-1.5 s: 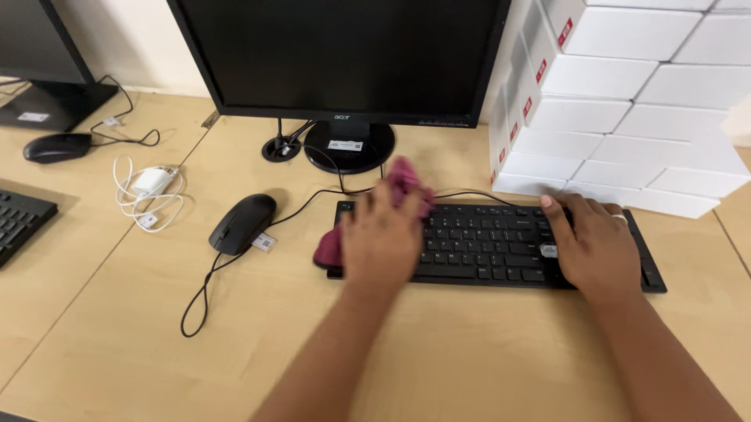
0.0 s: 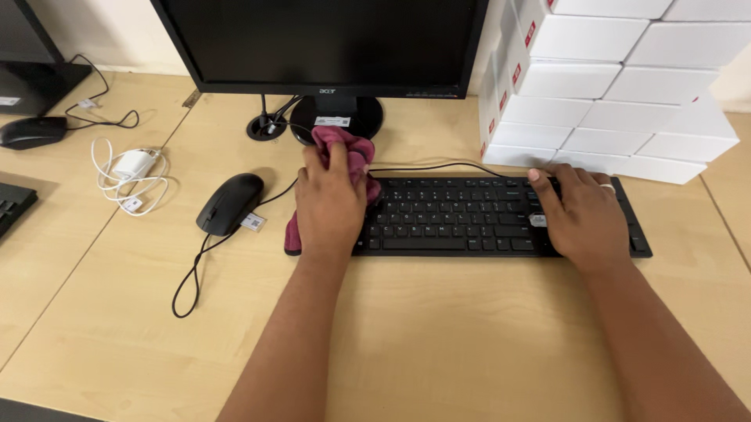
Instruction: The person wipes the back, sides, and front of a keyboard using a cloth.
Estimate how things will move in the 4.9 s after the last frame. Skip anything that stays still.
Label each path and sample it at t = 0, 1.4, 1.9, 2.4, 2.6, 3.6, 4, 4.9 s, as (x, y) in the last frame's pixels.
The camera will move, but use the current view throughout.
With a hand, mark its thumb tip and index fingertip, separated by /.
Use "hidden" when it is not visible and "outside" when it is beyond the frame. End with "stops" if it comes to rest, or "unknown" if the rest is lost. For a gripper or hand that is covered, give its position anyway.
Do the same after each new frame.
magenta cloth: (334, 185) (339, 180) (359, 183) (345, 204) (342, 239) (391, 242) (407, 194) (416, 207)
left hand: (364, 173)/(341, 141) (370, 177)/(355, 137) (388, 186)/(370, 140) (371, 208)/(360, 165) (370, 245)/(363, 195) (416, 255)/(420, 213) (432, 192)/(429, 155) (451, 213)/(447, 171)
right hand: (536, 172)/(546, 172) (534, 176)/(545, 174) (534, 176)/(545, 176) (538, 178)/(548, 179) (538, 179)/(549, 181) (537, 181)/(550, 185) (536, 184)/(548, 185) (532, 189)/(545, 184)

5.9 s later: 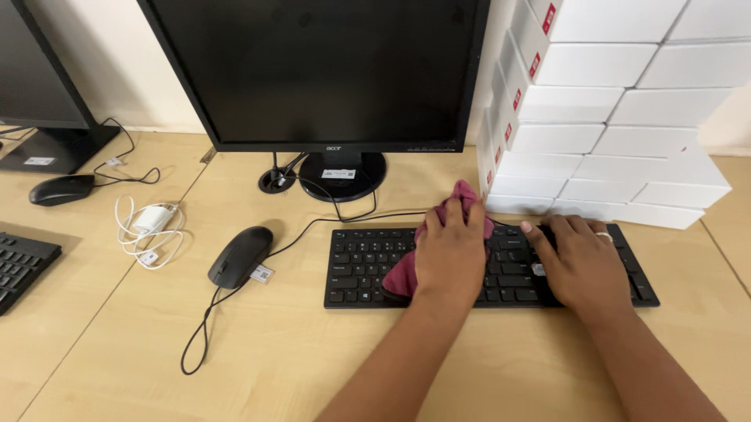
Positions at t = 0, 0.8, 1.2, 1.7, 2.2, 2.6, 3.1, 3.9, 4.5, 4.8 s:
magenta cloth: (444, 243) (460, 242) (462, 292) (465, 233) (468, 267) (475, 255) (492, 262) (495, 272) (558, 289) (570, 253)
left hand: (472, 242)/(474, 210) (491, 242)/(494, 212) (506, 293)/(512, 267) (490, 230)/(491, 204) (501, 267)/(505, 234) (507, 257)/(507, 217) (523, 262)/(524, 220) (527, 273)/(530, 228) (610, 308)/(623, 283) (610, 250)/(618, 221)
right hand: (532, 234)/(542, 226) (534, 240)/(539, 224) (533, 245)/(527, 226) (528, 226)/(541, 222) (532, 224)/(545, 224) (534, 225)/(544, 223) (563, 207)/(552, 226) (645, 205)/(589, 226) (674, 191)/(591, 206) (676, 197)/(598, 201)

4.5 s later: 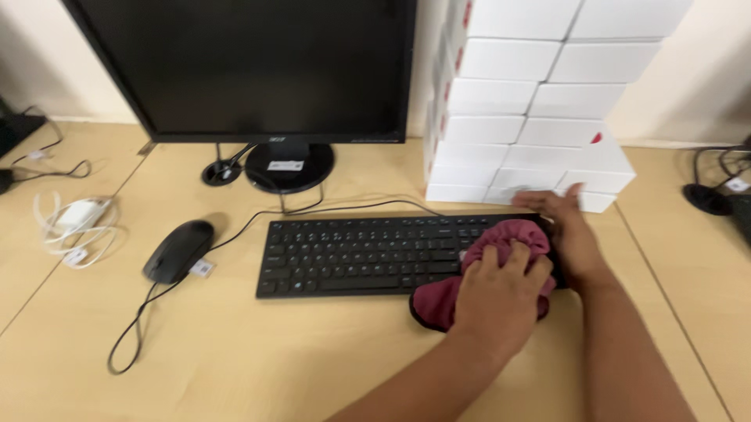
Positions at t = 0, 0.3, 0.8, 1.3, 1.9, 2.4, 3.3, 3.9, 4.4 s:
magenta cloth: (487, 272) (499, 238) (484, 260) (493, 234) (402, 259) (487, 240) (511, 230) (463, 282) (464, 233)
left hand: (530, 287)/(541, 263) (532, 234)/(539, 207) (511, 267)/(522, 241) (518, 237)/(526, 209) (428, 251)/(432, 224) (514, 244)/(525, 220) (540, 233)/(554, 207) (493, 288)/(510, 256) (475, 244)/(483, 208)
right hand: (580, 179)/(518, 195) (582, 184)/(524, 190) (583, 181)/(525, 196) (567, 183)/(526, 192) (565, 192)/(527, 207) (569, 189)/(529, 200) (590, 187)/(541, 192) (575, 188)/(533, 201) (542, 189)/(521, 201)

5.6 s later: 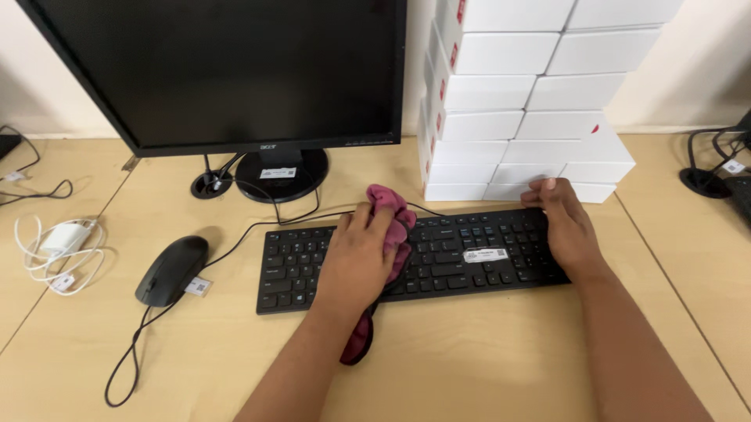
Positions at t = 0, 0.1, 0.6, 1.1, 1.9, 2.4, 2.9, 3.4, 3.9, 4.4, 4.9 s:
magenta cloth: (381, 252) (381, 252) (372, 249) (352, 263) (307, 285) (285, 236) (283, 243) (292, 275) (328, 228) (403, 277) (387, 242)
left hand: (395, 247)/(390, 210) (390, 247)/(387, 210) (374, 244)/(377, 210) (360, 262)/(360, 216) (323, 290)/(319, 249) (287, 231)/(292, 207) (283, 243)/(284, 211) (293, 274)/(295, 234) (344, 228)/(340, 200) (435, 285)/(446, 257) (392, 246)/(403, 209)
right hand: (553, 179)/(533, 190) (552, 179)/(533, 190) (553, 176)/(531, 190) (545, 182)/(527, 197) (545, 184)/(529, 200) (540, 185)/(529, 201) (525, 186)/(528, 201) (558, 174)/(530, 197) stops

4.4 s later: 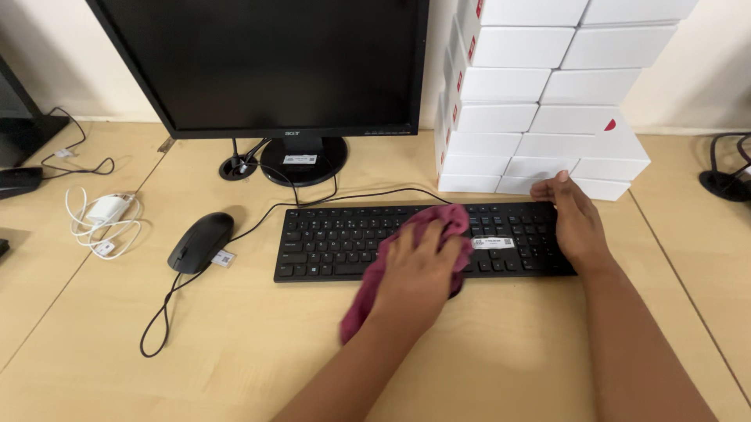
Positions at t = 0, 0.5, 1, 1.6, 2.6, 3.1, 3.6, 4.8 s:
magenta cloth: (413, 260) (399, 226) (464, 241) (438, 239) (442, 230) (456, 238) (401, 220) (402, 222)
left hand: (443, 268)/(455, 243) (403, 231)/(415, 196) (466, 252)/(482, 225) (460, 245)/(469, 218) (440, 237)/(454, 211) (454, 256)/(472, 225) (403, 223)/(413, 189) (407, 228)/(419, 199)
right hand: (565, 170)/(537, 191) (568, 174)/(537, 194) (561, 176)/(534, 194) (562, 171)/(536, 191) (561, 174)/(536, 192) (562, 174)/(536, 192) (515, 206)/(521, 201) (519, 205)/(525, 201)

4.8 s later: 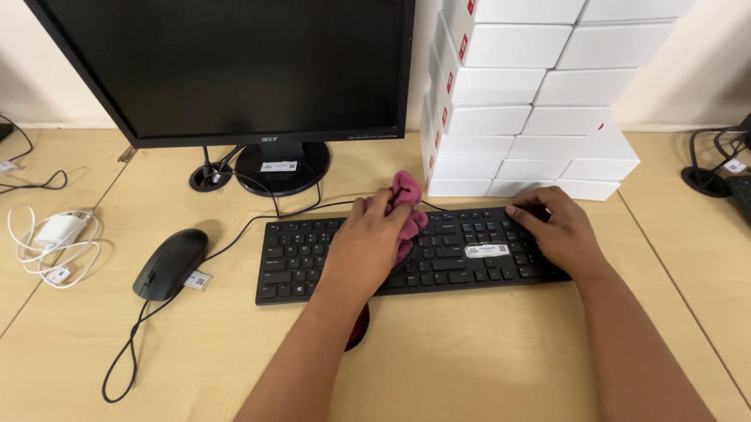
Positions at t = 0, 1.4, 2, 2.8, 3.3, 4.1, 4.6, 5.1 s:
magenta cloth: (392, 234) (438, 248) (465, 265) (444, 251) (451, 235) (491, 253) (505, 271) (525, 226)
left hand: (397, 240)/(408, 208) (430, 258)/(447, 232) (453, 288)/(473, 257) (433, 271)/(454, 235) (452, 239)/(462, 207) (500, 247)/(502, 217) (518, 268)/(526, 240) (542, 219)/(539, 199)
right hand: (512, 211)/(517, 206) (512, 213)/(518, 209) (512, 213)/(517, 210) (512, 214)/(518, 210) (512, 212)/(518, 210) (552, 184)/(525, 200) (586, 175)/(530, 195) (619, 173)/(538, 183)

